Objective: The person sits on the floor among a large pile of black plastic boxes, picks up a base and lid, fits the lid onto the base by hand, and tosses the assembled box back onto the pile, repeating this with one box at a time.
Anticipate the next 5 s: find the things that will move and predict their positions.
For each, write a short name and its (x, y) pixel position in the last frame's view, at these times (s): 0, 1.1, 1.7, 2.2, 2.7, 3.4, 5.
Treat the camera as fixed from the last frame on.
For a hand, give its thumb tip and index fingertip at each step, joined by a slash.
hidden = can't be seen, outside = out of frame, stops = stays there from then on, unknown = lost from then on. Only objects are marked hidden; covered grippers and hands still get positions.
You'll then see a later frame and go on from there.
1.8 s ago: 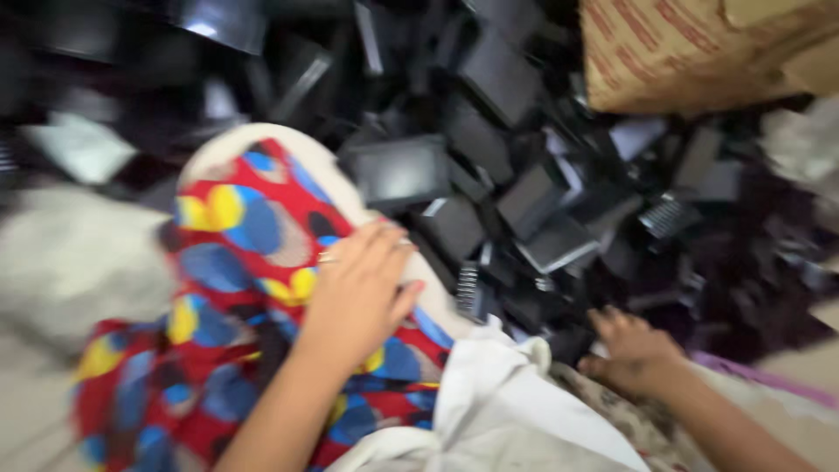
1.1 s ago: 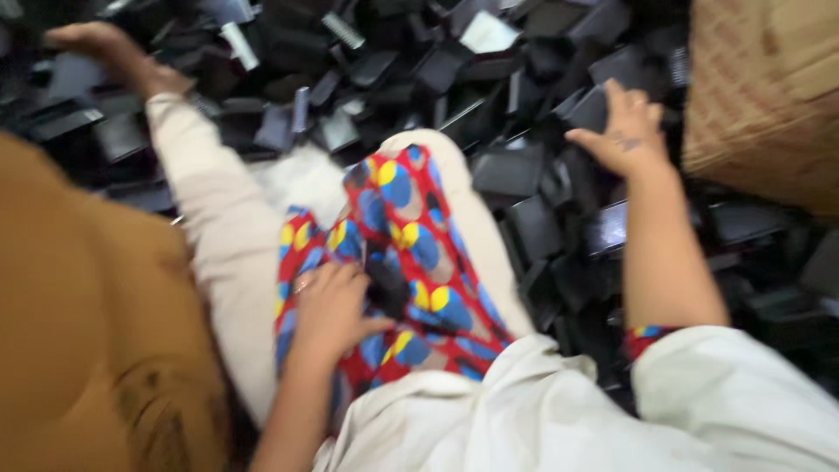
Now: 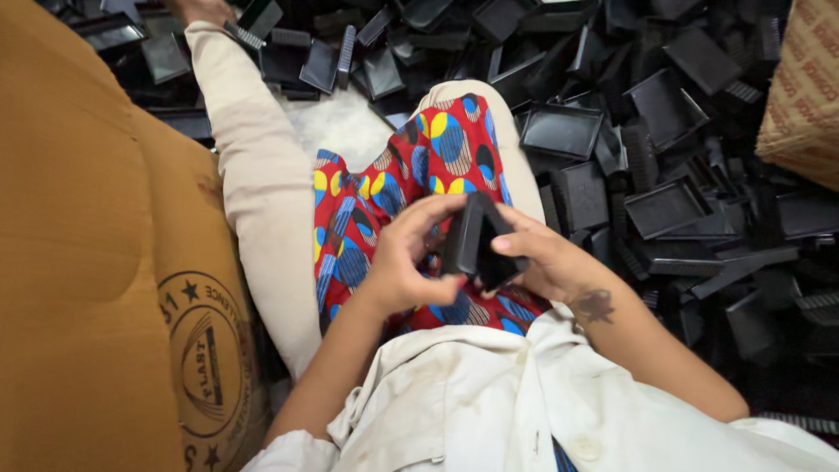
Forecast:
black plastic box half: (460, 239) (467, 234) (520, 213) (583, 196) hidden hidden hidden
black plastic box half: (493, 244) (482, 239) (526, 209) (592, 189) hidden hidden hidden
black plastic box half: (561, 132) (561, 132) (561, 132) (561, 132) (567, 134) (514, 197) hidden
left hand: (463, 278)/(466, 196) (480, 280)/(468, 209) (422, 227)/(403, 210) (498, 245)/(494, 223) (543, 161)/(563, 100) (507, 214)/(507, 143) (554, 269)/(554, 252)
right hand: (495, 239)/(467, 204) (457, 301)/(482, 181) (549, 183)/(527, 187) (625, 161)/(619, 123) outside (565, 217)/(604, 128) outside

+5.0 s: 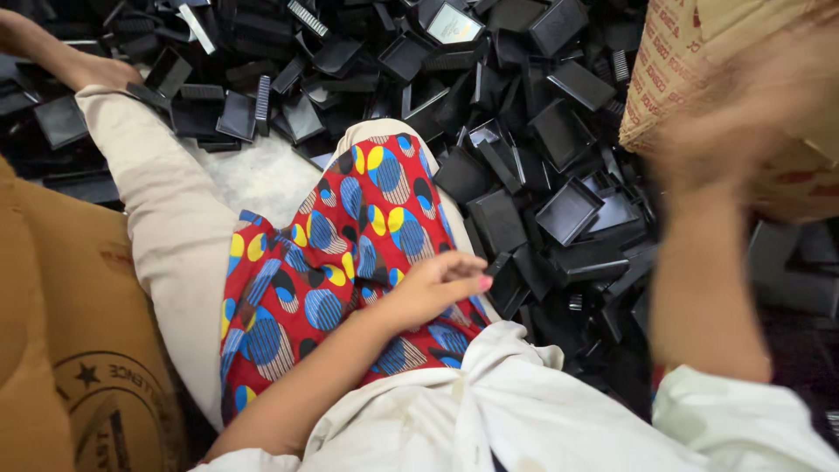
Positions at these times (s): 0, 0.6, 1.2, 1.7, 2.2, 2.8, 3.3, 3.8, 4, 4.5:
black plastic box half: (497, 220) (499, 225) (445, 227) (526, 223) hidden hidden hidden hidden hidden hidden
black plastic box half: hidden (593, 147) (471, 228) (530, 216) hidden hidden hidden hidden hidden hidden
black plastic box half: hidden hidden hidden hidden hidden (454, 259) (434, 251) (433, 248) (433, 255) (421, 253)
black plastic box half: hidden hidden hidden hidden hidden hidden (491, 185) (453, 242) (454, 257) (439, 256)
left hand: (484, 286)/(484, 269) (471, 250)/(491, 216) (455, 248)/(454, 207) (492, 302)/(474, 236) (482, 284)/(478, 262) (456, 250)/(452, 228) (426, 237)/(421, 220) (434, 247)/(423, 217) (444, 267)/(434, 222) (437, 277)/(422, 225)
right hand: (685, 50)/outside (546, 179)/(581, 113) (464, 254)/(485, 180) (612, 176)/(576, 172) (696, 73)/(767, 48) (488, 236)/(483, 211) (487, 203)/(501, 180) (453, 267)/(432, 219) (466, 298)/(438, 222) (451, 298)/(440, 226)

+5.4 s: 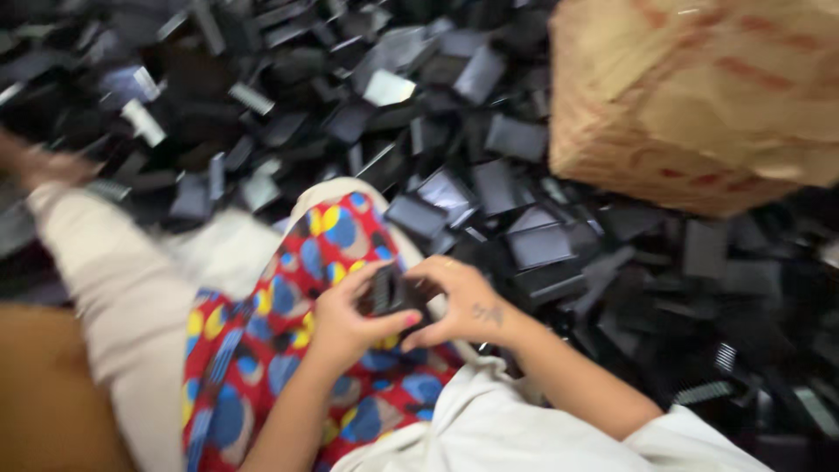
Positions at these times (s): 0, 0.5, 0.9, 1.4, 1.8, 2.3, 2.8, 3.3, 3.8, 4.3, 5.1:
black plastic box half: (409, 296) (406, 277) hidden hidden hidden hidden hidden hidden hidden hidden hidden
black plastic box half: (417, 216) (417, 216) (417, 216) (413, 211) (379, 280) (391, 278) (400, 282) (389, 274) (448, 216) hidden hidden
black plastic box half: hidden hidden hidden hidden (461, 266) (414, 241) (426, 259) (407, 271) (457, 205) hidden hidden
black plastic box half: hidden hidden hidden hidden hidden hidden hidden hidden hidden (422, 230) (386, 283)
left hand: (409, 322)/(389, 268) (400, 285)/(389, 248) (375, 266)/(384, 251) (391, 273)/(381, 248) (369, 262)/(381, 260) (357, 265)/(398, 260) (406, 285)/(414, 259) (404, 294)/(386, 243) (443, 331)/(419, 259) (433, 304)/(430, 280) (383, 271)/(375, 256)
right hand: (410, 348)/(406, 279) (416, 313)/(416, 288) (651, 18)/(600, 20) (419, 242)/(433, 196) (454, 283)/(458, 250) (450, 269)/(440, 225) (425, 300)/(438, 246) (427, 318)/(419, 243) (463, 247)/(481, 182) (479, 140)/(506, 92) (434, 289)/(413, 272)

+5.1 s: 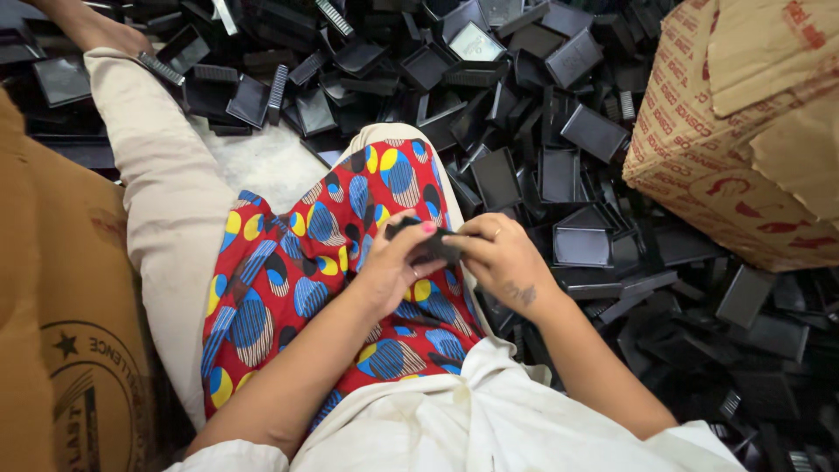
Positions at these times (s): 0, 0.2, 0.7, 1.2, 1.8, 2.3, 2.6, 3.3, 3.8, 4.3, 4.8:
black plastic box half: (426, 241) (426, 237) (429, 237) (428, 247) (441, 253) hidden hidden hidden hidden hidden hidden
black plastic box half: hidden (482, 224) (479, 217) (438, 242) (450, 251) hidden hidden hidden hidden hidden hidden
black plastic box half: hidden hidden hidden hidden hidden hidden hidden (514, 232) (412, 247) (432, 246) (432, 251)
black plastic box half: hidden hidden hidden hidden hidden hidden hidden hidden (460, 232) (450, 239) (442, 256)
left hand: (426, 229)/(418, 213) (435, 233)/(412, 204) (442, 252)/(415, 204) (447, 280)/(437, 228) (471, 306)/(459, 236) (462, 273)/(463, 250) (454, 267)/(456, 251) (439, 255)/(451, 250) (428, 242)/(426, 207) (451, 275)/(432, 212) (443, 277)/(444, 212)
right hand: (469, 259)/(455, 238) (470, 251)/(477, 209) (489, 246)/(518, 235) (454, 292)/(460, 244) (463, 288)/(474, 238) (677, 157)/(729, 131) (524, 259)/(530, 248) (509, 257)/(506, 220) (465, 270)/(469, 239) (448, 294)/(464, 217) (439, 308)/(457, 229)

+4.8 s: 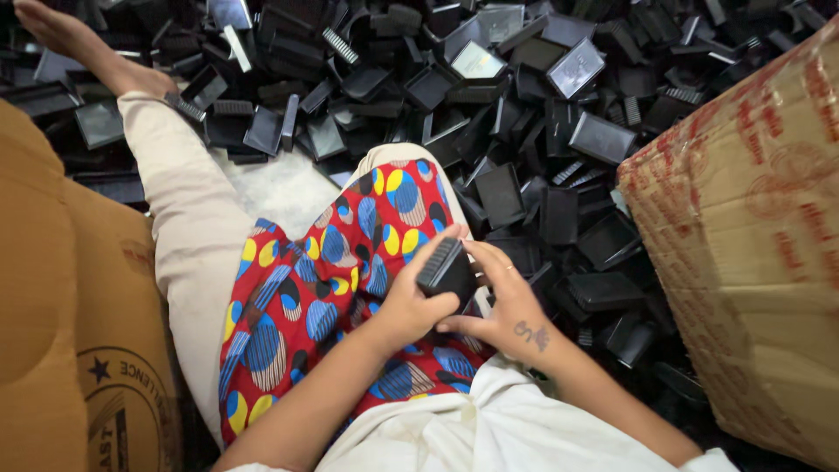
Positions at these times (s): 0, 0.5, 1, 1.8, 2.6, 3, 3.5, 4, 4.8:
black plastic box half: hidden hidden (482, 247) (431, 245) (443, 265) (460, 267) hidden hidden hidden
black plastic box half: hidden hidden hidden (503, 251) (469, 266) (468, 260) hidden hidden hidden
black plastic box half: hidden hidden hidden (493, 191) (493, 191) (493, 191) (493, 191) (489, 189) (441, 227)
left hand: (455, 296)/(454, 231) (462, 284)/(471, 263) (467, 281)/(464, 248) (440, 253)/(423, 230) (472, 305)/(463, 248) (465, 290)/(464, 252) (462, 283)/(456, 239) (454, 279)/(441, 233) (442, 203)/(449, 217)
right hand: (452, 327)/(467, 247) (586, 190)/(593, 158) (495, 263)/(502, 244) (491, 258)/(503, 231) (482, 314)/(472, 236) (482, 281)/(483, 255) (734, 174)/(656, 162) (485, 226)/(512, 180) (524, 299)/(550, 251)

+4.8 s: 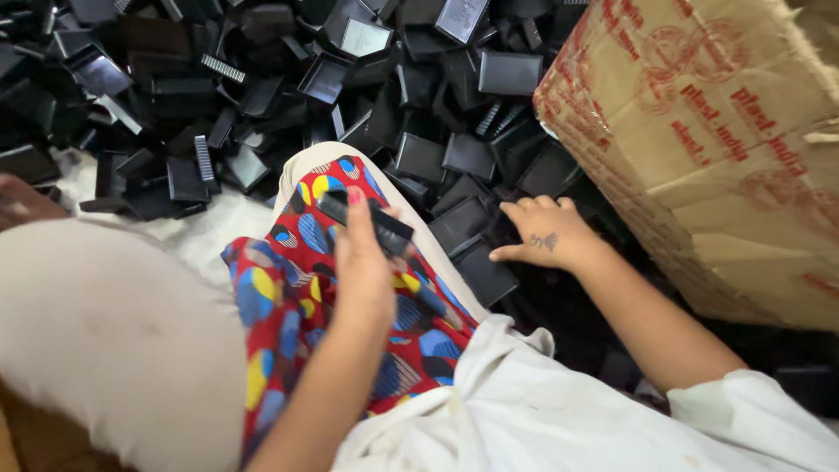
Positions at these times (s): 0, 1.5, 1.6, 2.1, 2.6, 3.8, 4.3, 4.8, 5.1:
black plastic box half: (367, 223) (456, 243) (459, 247) (509, 259) hidden hidden hidden hidden hidden
black plastic box half: hidden (472, 229) (472, 234) (520, 245) hidden hidden hidden hidden hidden
black plastic box half: hidden hidden hidden hidden hidden hidden hidden (497, 185) (391, 229)
left hand: (363, 197)/(383, 206) (481, 250)/(453, 189) (467, 242)/(458, 195) (489, 256)/(500, 237) (474, 259)/(460, 239) (423, 215)/(412, 191) (417, 222)/(417, 208) (419, 247)/(417, 221) (413, 245)/(407, 215)
right hand: (493, 256)/(505, 200) (482, 241)/(454, 196) (483, 242)/(453, 203) (534, 216)/(556, 205) (555, 277)/(537, 195) (436, 232)/(445, 196) unknown

